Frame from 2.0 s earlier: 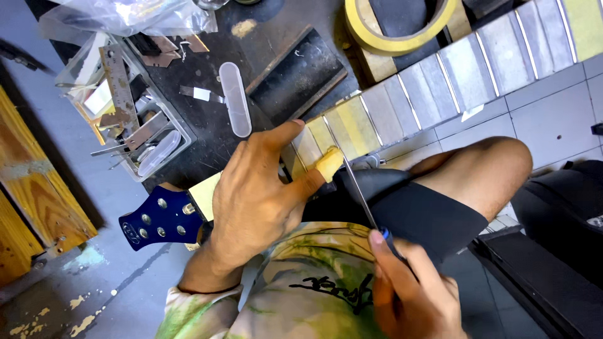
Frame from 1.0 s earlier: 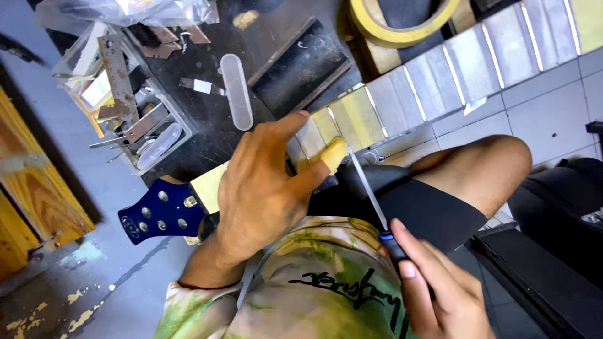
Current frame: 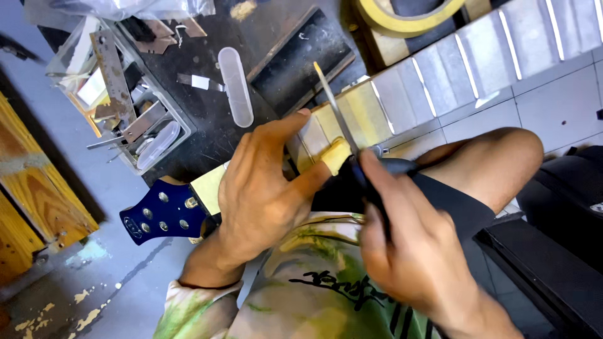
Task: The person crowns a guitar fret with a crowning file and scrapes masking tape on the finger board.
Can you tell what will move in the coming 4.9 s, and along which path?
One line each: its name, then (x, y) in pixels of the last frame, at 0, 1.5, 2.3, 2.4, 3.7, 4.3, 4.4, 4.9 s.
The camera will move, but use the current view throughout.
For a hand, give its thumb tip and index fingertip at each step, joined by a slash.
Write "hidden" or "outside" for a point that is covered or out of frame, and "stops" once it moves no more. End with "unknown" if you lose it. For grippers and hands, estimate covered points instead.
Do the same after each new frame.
crowning file with black and blue handle: (352, 151) (414, 174) (358, 170) (373, 205) (418, 182) (379, 215) (361, 171) (379, 206)
left hand: (321, 162)/(300, 120) (313, 158)/(336, 147) (315, 161)/(318, 158) (320, 162)/(316, 146) (340, 157)/(324, 130) (303, 164)/(314, 170) (317, 166)/(315, 161) (314, 164)/(315, 169)
right hand: (377, 212)/(369, 157) (427, 232)/(434, 180) (375, 226)/(376, 177) (389, 250)/(388, 206) (428, 239)/(438, 188) (394, 258)/(391, 210) (377, 224)/(378, 173) (404, 254)/(395, 206)

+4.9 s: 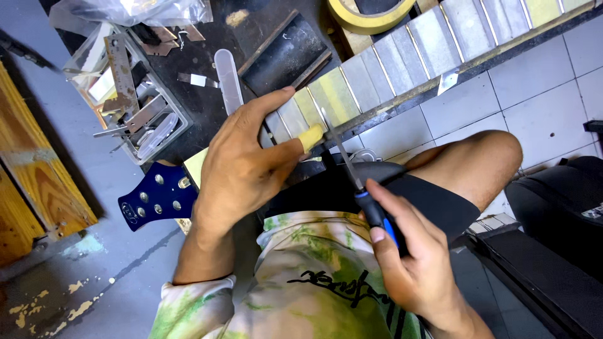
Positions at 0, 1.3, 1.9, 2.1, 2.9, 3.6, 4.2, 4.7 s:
crowning file with black and blue handle: (357, 184) (348, 140) (424, 191) (414, 196) (390, 182) (390, 175) (360, 112) (378, 151)
left hand: (298, 145)/(298, 149) (306, 138)/(300, 120) (307, 175)/(293, 166) (287, 185)/(268, 187) (298, 155)/(289, 144) (303, 137)/(348, 117) (308, 142)/(347, 107) (312, 132)/(345, 108)
right hand: (380, 227)/(371, 184) (369, 188)/(368, 148) (432, 236)/(440, 201) (424, 239)/(432, 202) (401, 231)/(412, 190) (399, 219)/(402, 185) (369, 164)/(374, 116) (387, 203)/(395, 161)

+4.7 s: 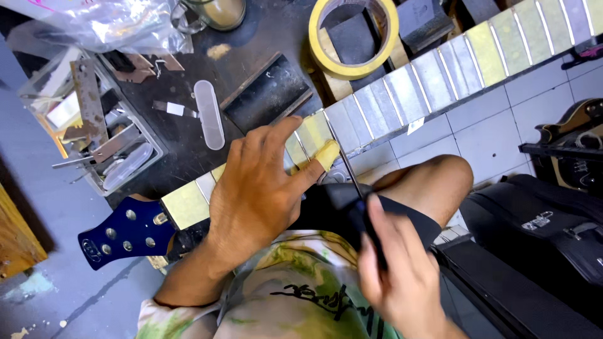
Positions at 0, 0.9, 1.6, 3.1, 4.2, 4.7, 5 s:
crowning file with black and blue handle: (358, 190) (365, 212) (367, 181) (365, 198) (342, 155) (357, 174) (340, 147)
left hand: (295, 170)/(327, 150) (312, 161)/(324, 148) (297, 170)/(307, 165) (316, 168)/(325, 156) (294, 169)/(319, 146) (291, 171)/(315, 151) (295, 175)/(317, 153)
right hand: (368, 239)/(374, 201) (372, 252)/(377, 221) (377, 223)/(389, 179) (384, 234)/(378, 196) (360, 203)/(355, 161) (375, 217)/(371, 173) (356, 199)/(353, 152)

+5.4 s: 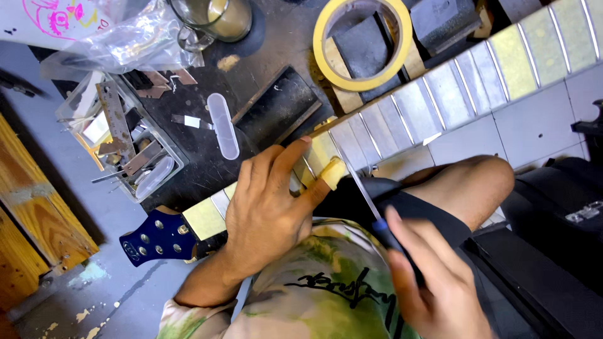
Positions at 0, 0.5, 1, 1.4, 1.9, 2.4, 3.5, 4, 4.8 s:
crowning file with black and blue handle: (376, 216) (369, 203) (380, 234) (379, 231) (401, 209) (379, 223) (393, 190) (406, 219) (363, 241)
left hand: (312, 185)/(326, 176) (300, 198)/(327, 181) (302, 184)/(324, 184) (317, 182)/(332, 178) (333, 191)/(333, 171) (313, 190)/(316, 203) (308, 184)/(315, 185) (326, 205)/(319, 195) (249, 214)/(246, 203)
right hand: (397, 256)/(390, 213) (387, 241)/(382, 202) (397, 275)/(396, 235) (395, 266)/(395, 227) (416, 251)/(417, 214) (393, 262)/(395, 224) (395, 235)/(413, 196) (412, 262)/(425, 228) (374, 282)/(382, 247)

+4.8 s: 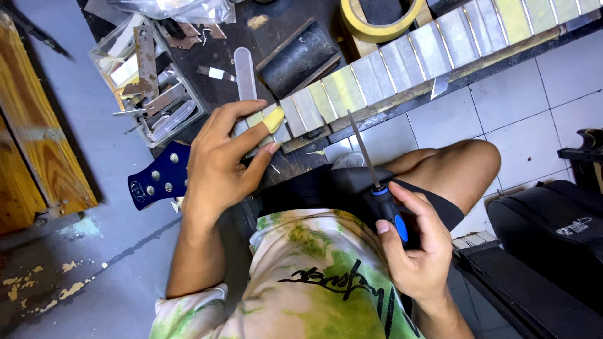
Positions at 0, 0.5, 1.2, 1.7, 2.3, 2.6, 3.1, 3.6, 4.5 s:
crowning file with black and blue handle: (376, 181) (355, 184) (343, 166) (349, 148) (341, 197) (345, 199) (333, 180) (328, 181) (316, 140)
left hand: (273, 138)/(272, 126) (275, 139)/(270, 119) (290, 146)/(244, 108) (278, 157)/(253, 92) (296, 149)/(264, 100) (300, 150)/(263, 96) (295, 151)/(270, 104) (264, 147)/(287, 140) (265, 138)/(293, 131)
right hand: (385, 219)/(393, 187) (365, 223)/(372, 189) (354, 204)/(361, 171) (355, 187)/(367, 154) (347, 238)/(360, 205) (350, 239)/(365, 206) (340, 218)/(349, 182) (333, 219)/(330, 189) (327, 193)/(320, 149)

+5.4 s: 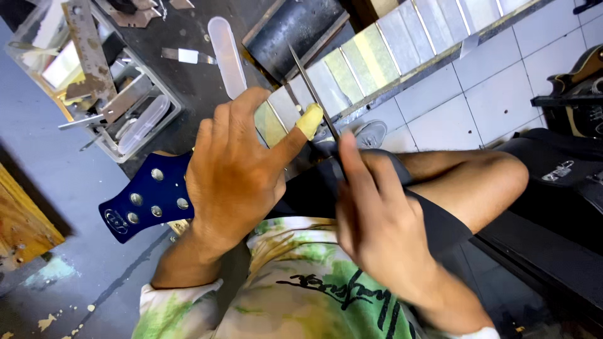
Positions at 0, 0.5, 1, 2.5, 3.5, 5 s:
crowning file with black and blue handle: (334, 132) (356, 174) (319, 110) (330, 124) (347, 158) (356, 163)
left hand: (265, 132)/(310, 112) (264, 136)/(310, 110) (281, 126)/(312, 107) (286, 141)/(307, 118) (266, 144)/(315, 119) (271, 143)/(314, 111)
right hand: (351, 191)/(352, 145) (369, 219)/(368, 178) (349, 174)/(330, 123) (343, 177)/(347, 128) (363, 209)/(359, 171) (368, 212)/(371, 166)

